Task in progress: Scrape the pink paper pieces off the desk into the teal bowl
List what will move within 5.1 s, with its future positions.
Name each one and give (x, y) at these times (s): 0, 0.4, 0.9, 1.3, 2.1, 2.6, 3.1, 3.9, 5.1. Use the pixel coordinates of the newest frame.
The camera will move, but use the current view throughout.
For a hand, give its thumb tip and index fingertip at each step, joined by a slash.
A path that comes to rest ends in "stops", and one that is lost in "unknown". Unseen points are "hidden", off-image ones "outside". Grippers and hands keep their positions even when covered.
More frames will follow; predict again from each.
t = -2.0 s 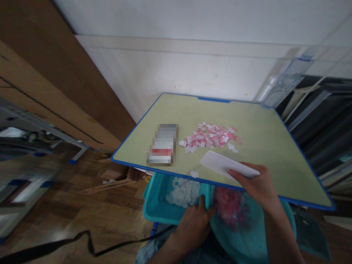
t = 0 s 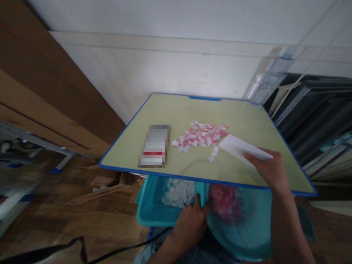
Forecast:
white plastic scraper: (244, 150) (243, 155) (244, 160) (249, 159) (238, 158) (236, 170) (234, 159) (213, 174) (258, 137)
right hand: (244, 155)/(247, 158) (243, 158)/(245, 160) (245, 165)/(244, 167) (248, 163)/(249, 167) (238, 164)/(236, 165) (230, 173)/(227, 175) (233, 164)/(232, 166) (215, 177)/(212, 178) (259, 142)/(257, 143)

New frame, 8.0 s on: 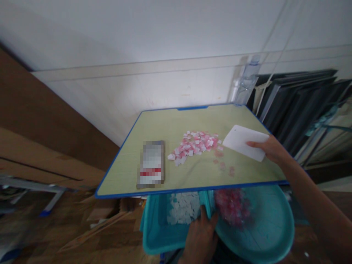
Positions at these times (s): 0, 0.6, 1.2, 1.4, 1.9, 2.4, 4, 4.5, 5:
white plastic scraper: (246, 143) (245, 143) (245, 144) (245, 145) (246, 146) (247, 145) (250, 141) (235, 141) (236, 146)

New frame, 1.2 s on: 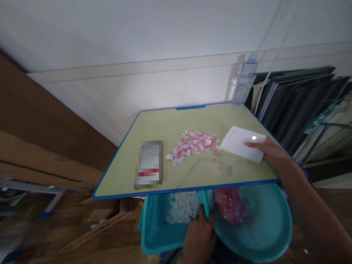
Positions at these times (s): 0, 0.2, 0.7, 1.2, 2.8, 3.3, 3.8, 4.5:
white plastic scraper: (243, 143) (243, 144) (244, 144) (245, 144) (248, 140) (233, 140) (234, 146) (241, 155)
right hand: (246, 145)/(244, 137) (245, 145)/(243, 137) (246, 145)/(246, 138) (246, 145)/(246, 137) (250, 141)/(252, 135) (237, 143)/(241, 142) (235, 148)/(235, 148) (244, 156)/(241, 157)

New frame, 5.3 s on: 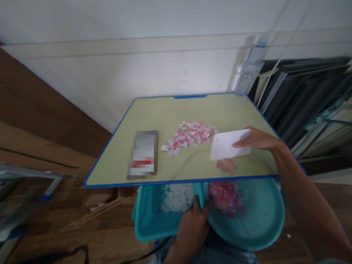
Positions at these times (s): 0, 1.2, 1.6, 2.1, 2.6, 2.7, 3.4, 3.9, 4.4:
white plastic scraper: (231, 144) (260, 155) (252, 138) (249, 159) (251, 172) (251, 151) (232, 135) (231, 144) (232, 142)
right hand: (236, 148)/(236, 147) (263, 162)/(267, 163) (255, 144)/(258, 145) (254, 163)/(247, 152) (256, 176)/(259, 175) (254, 156)/(253, 149) (234, 138)/(243, 143) (234, 148)/(232, 148) (232, 146)/(230, 146)

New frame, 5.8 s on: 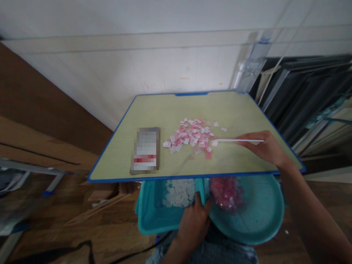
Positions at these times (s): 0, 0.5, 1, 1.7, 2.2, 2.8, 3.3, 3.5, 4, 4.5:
white plastic scraper: (238, 141) (238, 143) (238, 143) (235, 141) (238, 143) (234, 147) (234, 153) (230, 144) (211, 154) (237, 149)
right hand: (239, 145)/(234, 145) (237, 147)/(232, 146) (239, 146)/(233, 146) (236, 144)/(233, 145) (238, 145)/(235, 146) (234, 150)/(230, 150) (235, 156)/(228, 156) (230, 146)/(223, 146) (214, 154)/(207, 157) (237, 152)/(229, 153)

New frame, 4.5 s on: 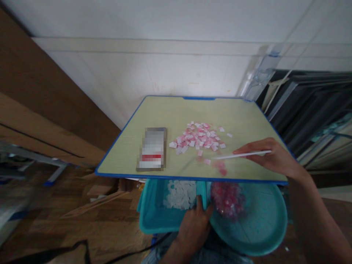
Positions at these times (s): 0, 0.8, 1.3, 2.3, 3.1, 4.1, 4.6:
white plastic scraper: (243, 155) (229, 155) (221, 151) (228, 158) (258, 147) (245, 155) (235, 150)
right hand: (243, 157)/(235, 158) (233, 154)/(225, 156) (222, 155)/(218, 155) (230, 163)/(236, 167) (260, 153)/(265, 156) (249, 157)/(245, 158) (236, 153)/(230, 152)

